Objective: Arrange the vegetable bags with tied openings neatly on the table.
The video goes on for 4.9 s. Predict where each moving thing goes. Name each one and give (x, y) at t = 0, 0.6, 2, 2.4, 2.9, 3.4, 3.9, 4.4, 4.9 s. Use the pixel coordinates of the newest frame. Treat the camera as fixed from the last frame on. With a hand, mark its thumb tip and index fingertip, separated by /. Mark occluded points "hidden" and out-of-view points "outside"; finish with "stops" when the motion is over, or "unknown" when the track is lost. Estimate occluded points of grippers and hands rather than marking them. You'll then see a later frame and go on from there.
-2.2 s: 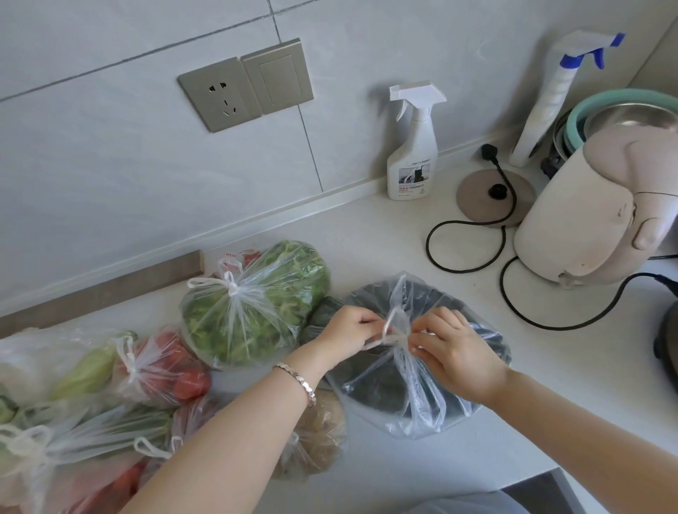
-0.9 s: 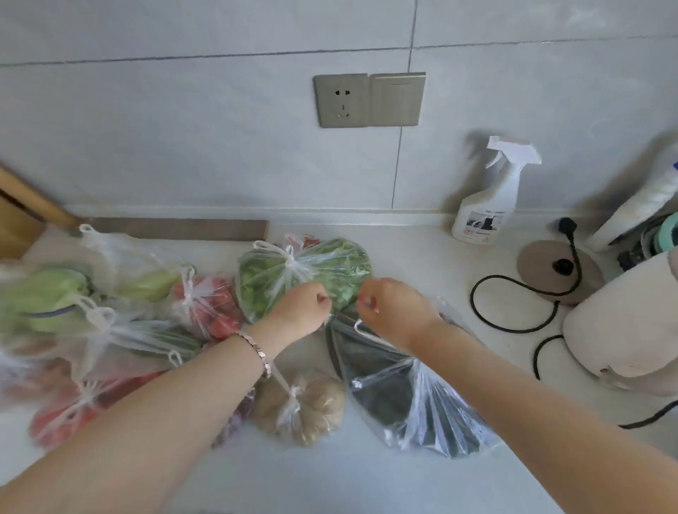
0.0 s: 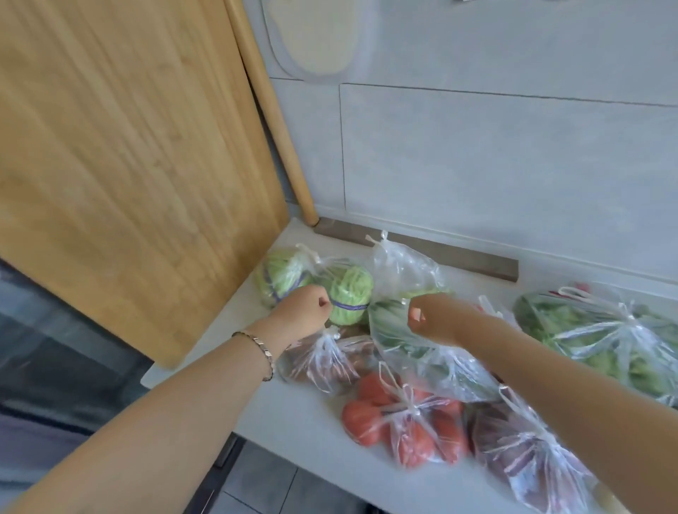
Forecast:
bag of cabbages: (315, 284) (322, 290) (273, 247) stops
bag of long pale green vegetables: (408, 272) (408, 272) (304, 251) (313, 247) stops
bag of reddish-brown root vegetables: (326, 360) (326, 360) (326, 360) (326, 360) (329, 364) (278, 348) (200, 347) (197, 332) (208, 304)
bag of cucumbers: (429, 350) (429, 350) (429, 350) (429, 350) (397, 333) (358, 317) (253, 351) (244, 339) (275, 319)
left hand: (325, 301)/(324, 312) (316, 277)/(316, 261) (276, 214)/(273, 219) (276, 221)/(269, 216) (326, 347)/(338, 329) (279, 303)/(280, 301) (208, 289)/(204, 298) (216, 279)/(213, 283) (330, 307)/(338, 305)
right hand: (412, 313)/(410, 317) (367, 260)/(396, 241) (314, 217)/(304, 214) (335, 242)/(333, 227) (409, 339)/(426, 326) (366, 289)/(364, 295) (282, 296)/(279, 308) (260, 314)/(256, 317) (371, 384)/(388, 355)

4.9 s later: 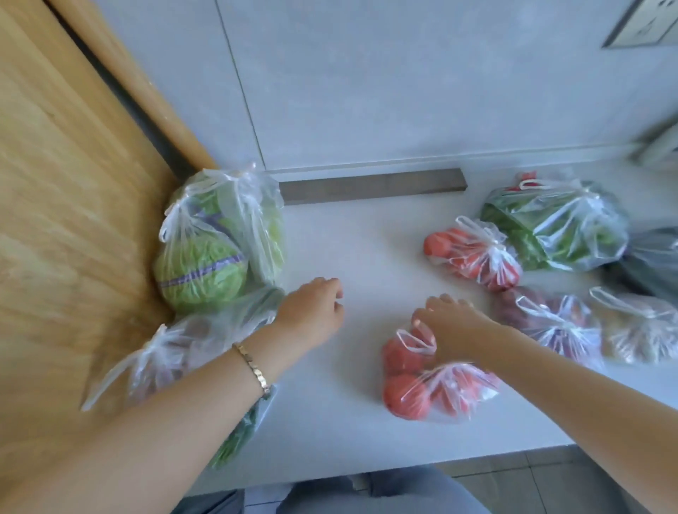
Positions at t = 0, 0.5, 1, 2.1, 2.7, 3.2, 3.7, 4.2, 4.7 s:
bag of long pale green vegetables: (260, 231) (260, 231) (264, 218) (262, 232) stops
larger bag of tomatoes: (436, 379) (437, 372) (350, 229) (329, 220) (325, 223) stops
smaller bag of tomatoes: (474, 254) (474, 254) (474, 254) (460, 261) (387, 218) (393, 222) stops
bag of purple onions: (549, 326) (549, 326) (549, 326) (549, 326) (549, 326) (549, 326) (562, 340) (546, 319) (356, 321)
bag of potatoes: (639, 326) (639, 326) (639, 326) (639, 326) (639, 326) (639, 326) (625, 331) (631, 333) (432, 315)
left hand: (334, 300)/(338, 292) (353, 305)/(356, 301) (279, 246)/(287, 219) (364, 239)/(361, 209) (360, 244)/(353, 214) (447, 264)/(438, 258) (554, 328)/(548, 319) (524, 299)/(531, 307) (348, 296)/(352, 300)
right hand: (417, 362)/(411, 320) (427, 351)/(432, 343) (348, 216)/(353, 232) (464, 235)/(463, 240) (400, 188)/(399, 183) (547, 263)/(534, 257) (638, 325)/(630, 303) (609, 320)/(623, 329) (422, 295)/(430, 301)

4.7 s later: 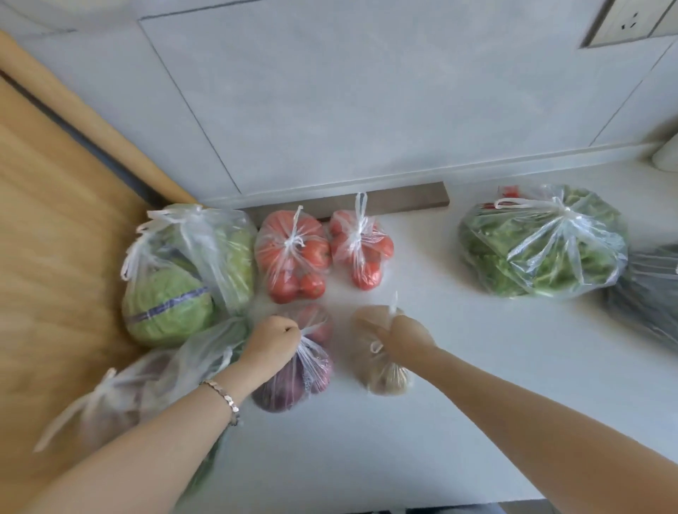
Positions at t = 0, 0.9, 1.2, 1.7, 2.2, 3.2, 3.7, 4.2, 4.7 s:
bag of dark eggplants: (648, 295) (648, 295) (648, 295) (648, 295) (648, 295) (648, 295) outside outside (526, 438)
bag of green vegetables and red chilies: (543, 242) (543, 242) (543, 242) (543, 242) (529, 252) (429, 237) stops
bag of purple onions: (295, 360) (271, 350) (270, 342) (267, 334) stops
bag of potatoes: (383, 350) (337, 329) (338, 330) (351, 322) stops
left hand: (290, 333)/(285, 341) (288, 393)/(302, 336) (271, 371)/(301, 324) (390, 294)/(388, 301) (400, 296)/(401, 302) (402, 297)/(395, 301) (505, 301)/(496, 308) (434, 302)/(437, 310) (383, 348)/(373, 303)
right hand: (376, 327)/(389, 331) (338, 323)/(365, 310) (333, 352)/(361, 313) (519, 246)/(559, 191) (543, 206)/(551, 210) (512, 231)/(505, 235) outside outside (510, 369)/(518, 378)

